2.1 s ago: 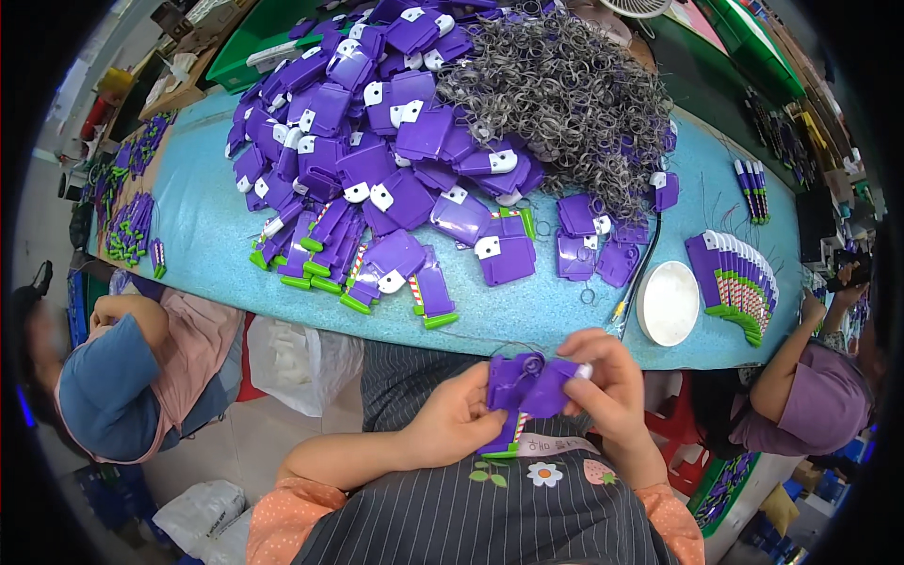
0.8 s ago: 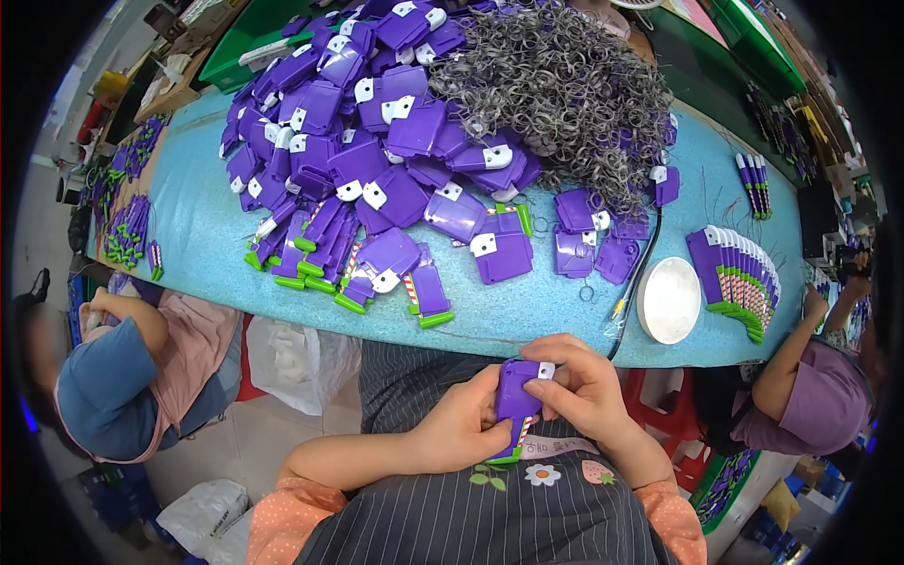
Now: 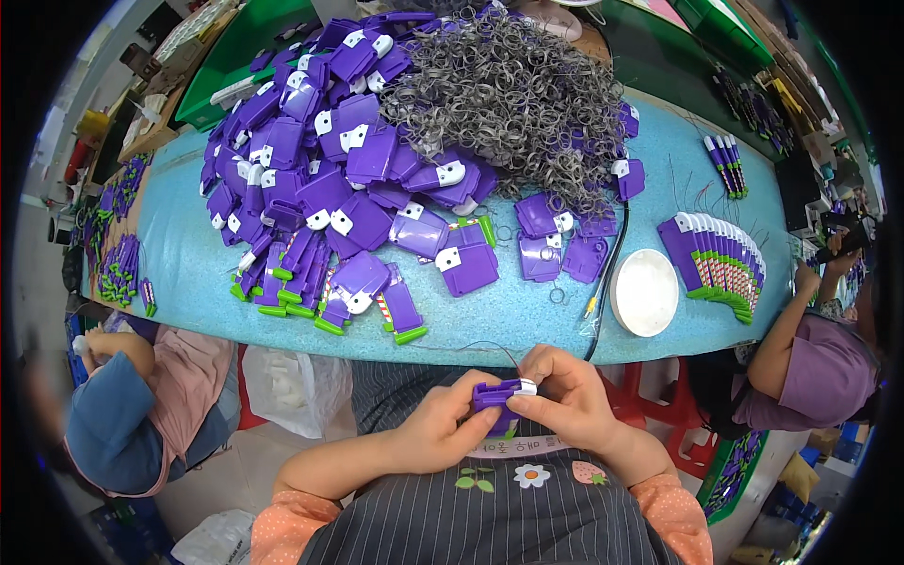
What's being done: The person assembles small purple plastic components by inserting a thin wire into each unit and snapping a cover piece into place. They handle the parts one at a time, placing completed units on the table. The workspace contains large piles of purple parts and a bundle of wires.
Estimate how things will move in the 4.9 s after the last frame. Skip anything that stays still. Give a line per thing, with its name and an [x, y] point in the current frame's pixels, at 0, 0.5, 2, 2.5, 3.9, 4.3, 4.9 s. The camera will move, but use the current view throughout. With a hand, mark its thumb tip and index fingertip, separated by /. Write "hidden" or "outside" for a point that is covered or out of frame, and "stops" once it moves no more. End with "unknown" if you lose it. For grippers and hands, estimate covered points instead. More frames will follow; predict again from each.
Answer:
purple cover with white corner: [503, 393] [490, 360] hidden hidden hidden hidden hidden
purple striped piece with green end: [499, 421] [516, 388] hidden hidden hidden hidden hidden
purple cover with white corner: [466, 266] [466, 266] [534, 416] [466, 350] [487, 286] stops
purple striped piece with green end: [401, 309] [401, 309] [401, 309] [401, 309] [458, 362] [466, 418] [475, 404]
purple back plate: hidden hidden hidden hidden [441, 306] [496, 375] [473, 363]
left hand: [496, 415]/[500, 396] [490, 371]/[494, 355] [494, 403]/[525, 384] [450, 377]/[455, 331] [433, 317]/[454, 296] [489, 381]/[500, 371] [473, 389]/[486, 361]
right hand: [514, 405]/[528, 390] [514, 405]/[517, 391] [557, 467]/[497, 390] [462, 383]/[477, 318] [497, 406]/[474, 385] [512, 288]/[496, 271] [510, 348]/[512, 341]

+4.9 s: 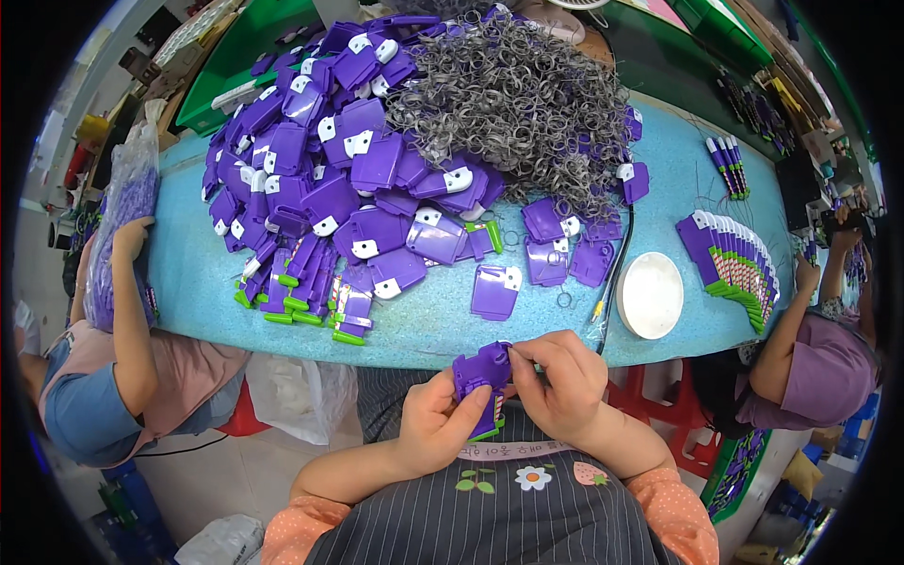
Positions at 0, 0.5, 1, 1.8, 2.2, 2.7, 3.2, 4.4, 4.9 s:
purple striped piece with green end: [484, 410] [477, 386] [490, 392] [478, 374] [495, 398] [492, 398] [504, 410] [510, 408] [468, 434]
purple back plate: [482, 369] [482, 369] [501, 380] [489, 359] [484, 356] [475, 356] [494, 368] [525, 386] [465, 383]
thin wire: [517, 343] hidden hidden [450, 326] [471, 305] [473, 306] [501, 330] [537, 323] [463, 326]
small metal spring: hidden hidden hidden hidden hidden hidden [642, 298] [544, 381] [478, 369]
left hand: [482, 395]/[495, 366] [484, 392]/[488, 361] [488, 405]/[493, 370] [473, 376]/[474, 344] [490, 383]/[488, 351] [478, 380]/[490, 349] [492, 391]/[507, 359] [507, 411]/[530, 384] [465, 409]/[478, 374]
right hand: [518, 353]/[522, 347] [514, 353]/[519, 352] [518, 371]/[531, 367] [497, 368]/[492, 337] [513, 365]/[503, 350] [561, 278]/[581, 261] [657, 304]/[663, 304] [563, 374]/[574, 366] [497, 304]/[511, 279]

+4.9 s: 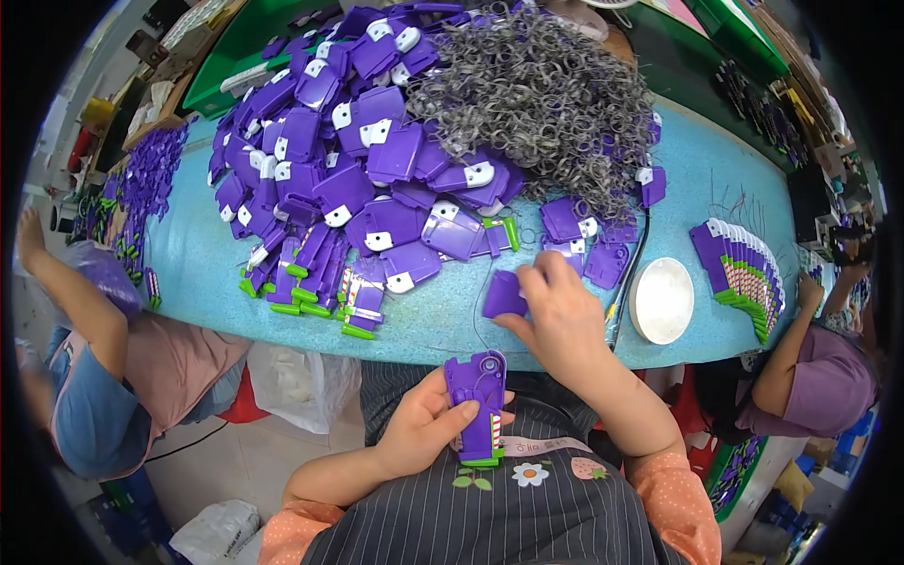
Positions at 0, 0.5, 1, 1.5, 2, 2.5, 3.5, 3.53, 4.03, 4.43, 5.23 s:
purple cover with white corner: [506, 295] [514, 392] [519, 388] [511, 388] [473, 344] [474, 337] [515, 373] [522, 375] [707, 241] hidden hidden
purple striped piece with green end: [479, 432] [499, 443] [502, 438] [506, 408] [514, 381] [504, 371] [519, 392] [526, 389] [718, 271] hidden hidden
purple cover with white corner: [410, 266] [410, 266] [410, 266] [410, 266] [410, 266] [410, 266] [410, 266] [410, 266] [414, 257] [531, 361] [522, 301]
purple back plate: [476, 380] [492, 392] hidden hidden hidden hidden hidden hidden hidden hidden hidden
thin wire: [476, 322] [505, 323] [511, 320] [526, 322] [466, 303] [476, 302] [494, 301] [499, 299] hidden hidden hidden
left hand: [475, 406]/[489, 371] [504, 427]/[520, 379] [508, 408]/[515, 386] [509, 408]/[514, 387] [477, 360]/[482, 332] [478, 351]/[480, 332] [517, 397]/[515, 363] [507, 386]/[502, 350] [402, 287]/[407, 256] [493, 385]/[508, 360] [268, 301]/[276, 274]
right hand: [511, 301]/[526, 276] [529, 386]/[517, 361] [532, 380]/[534, 350] [524, 397]/[541, 387] [533, 393]/[538, 375] [514, 387]/[518, 389] [529, 393]/[536, 368] [547, 390]/[555, 364] [721, 251]/[733, 253] [523, 410]/[502, 318] [402, 363]/[390, 294]

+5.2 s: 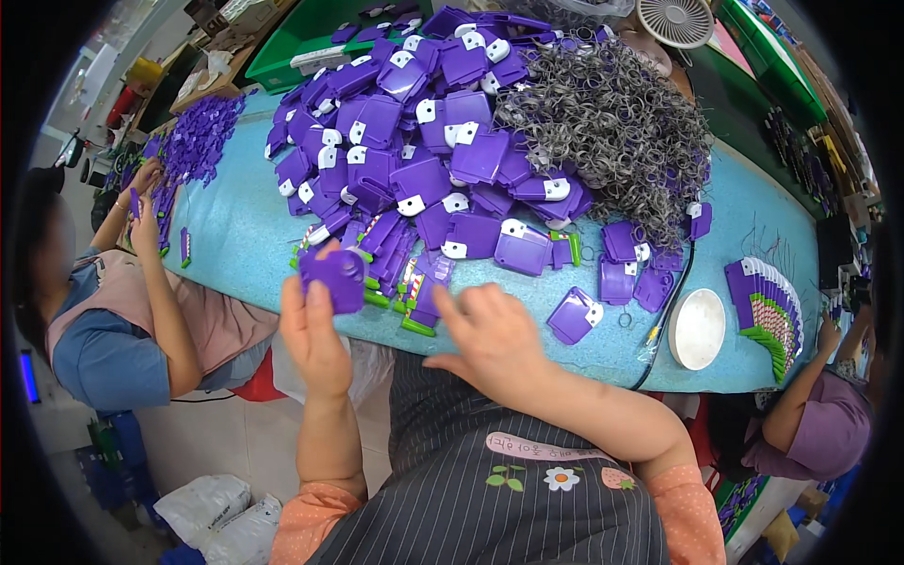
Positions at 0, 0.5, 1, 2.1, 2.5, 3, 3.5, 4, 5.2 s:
purple striped piece with green end: [425, 299] [645, 326] [541, 360] [545, 407] [554, 386] [537, 396] [545, 384] [561, 375] [552, 412]
purple back plate: [333, 278] [469, 318] [513, 311] [539, 375] [557, 380] [530, 351] [535, 357] [561, 367] [539, 365]
thin wire: hidden hidden hidden hidden [534, 358] [538, 303] [540, 308] [563, 310] hidden
left hand: [329, 282]/[339, 256] [455, 325]/[450, 318] [497, 323]/[527, 299] [536, 395]/[548, 368] [542, 401]/[552, 370] [531, 373]/[538, 345] [536, 380]/[535, 350] [549, 385]/[551, 356] [539, 384]/[549, 361]
right hand: [451, 361]/[451, 292] [642, 372]/[649, 337] [545, 409]/[544, 380] [577, 373]/[587, 371] [575, 368]/[584, 368] [560, 378]/[567, 336] [556, 371]/[546, 349] [575, 375]/[567, 351] [655, 352]/[667, 350]

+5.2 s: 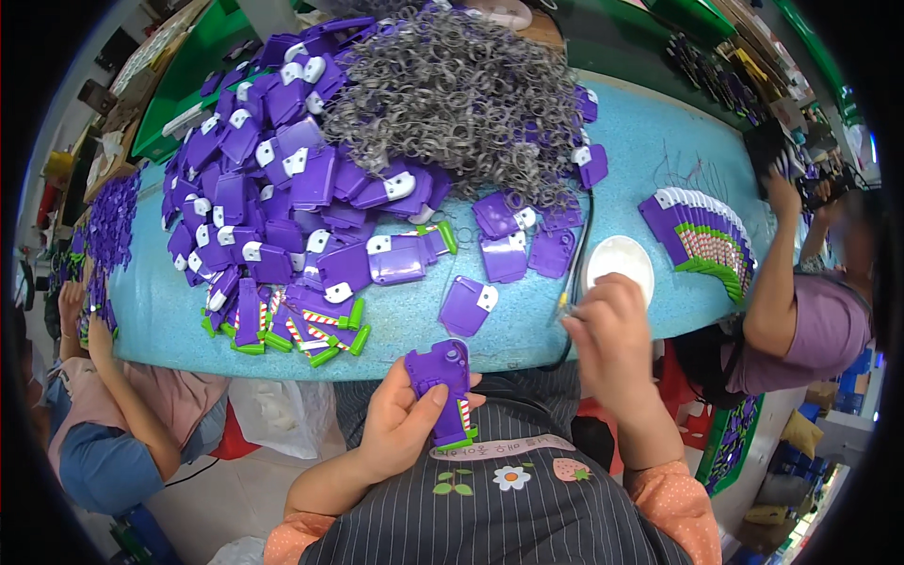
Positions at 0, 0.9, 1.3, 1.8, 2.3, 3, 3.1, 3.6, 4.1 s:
purple cover with white corner: [468, 307] [468, 307] [468, 307] [465, 304] [472, 400] [474, 394] [469, 394] [431, 367] [460, 375]
purple striped piece with green end: [451, 417] [477, 413] [487, 421] [447, 436] [470, 449] [467, 443] [467, 434] [481, 390] [490, 395]
purple back plate: [438, 367] [477, 364] [499, 395] [431, 389] [453, 402] hidden hidden hidden hidden
thin wire: hidden [486, 305] [522, 329] [430, 332] [469, 326] [479, 316] [476, 318] [418, 317] [428, 317]
small metal spring: [571, 311] [506, 367] [518, 390] [444, 375] hidden hidden hidden hidden hidden
left hand: [442, 387]/[450, 360] [477, 396]/[489, 356] [488, 421]/[503, 391] [435, 414]/[441, 376] [471, 435]/[480, 383] [467, 416]/[472, 394] [465, 411]/[467, 384] [438, 378]/[436, 357] [463, 387]/[457, 370]
right hand: [571, 321]/[583, 316] [528, 370]/[528, 366] [534, 386]/[546, 374] [475, 325]/[491, 282] [491, 393]/[478, 371] [493, 388]/[501, 376] [489, 394]/[499, 382] [498, 408]/[503, 385] [490, 396]/[494, 389]

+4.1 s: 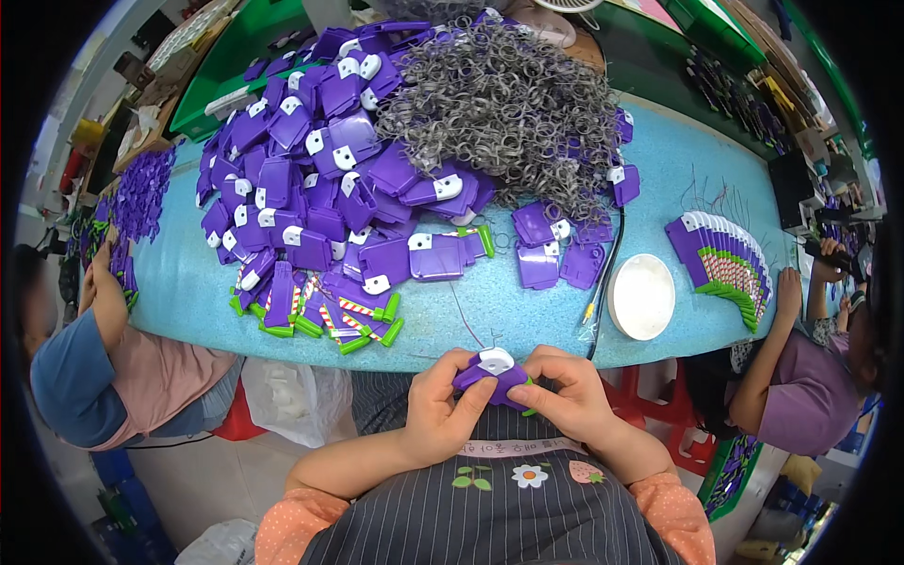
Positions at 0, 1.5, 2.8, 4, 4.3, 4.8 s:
purple cover with white corner: [435, 256] hidden [469, 386] [496, 314] stops
purple striped piece with green end: [357, 298] [357, 298] [357, 298] [502, 318] [475, 361] [498, 379]
purple back plate: hidden hidden hidden [413, 337] [451, 306] [510, 372]
left hand: [490, 384]/[485, 367] [464, 398]/[467, 393] [451, 414]/[464, 370] [410, 335]/[411, 325] [429, 320]/[457, 296] [489, 387]/[495, 367]
right hand: [513, 395]/[517, 389] [488, 411]/[492, 400] [461, 417]/[471, 359] [533, 363]/[529, 331] [506, 406]/[496, 374] [540, 298]/[524, 276]

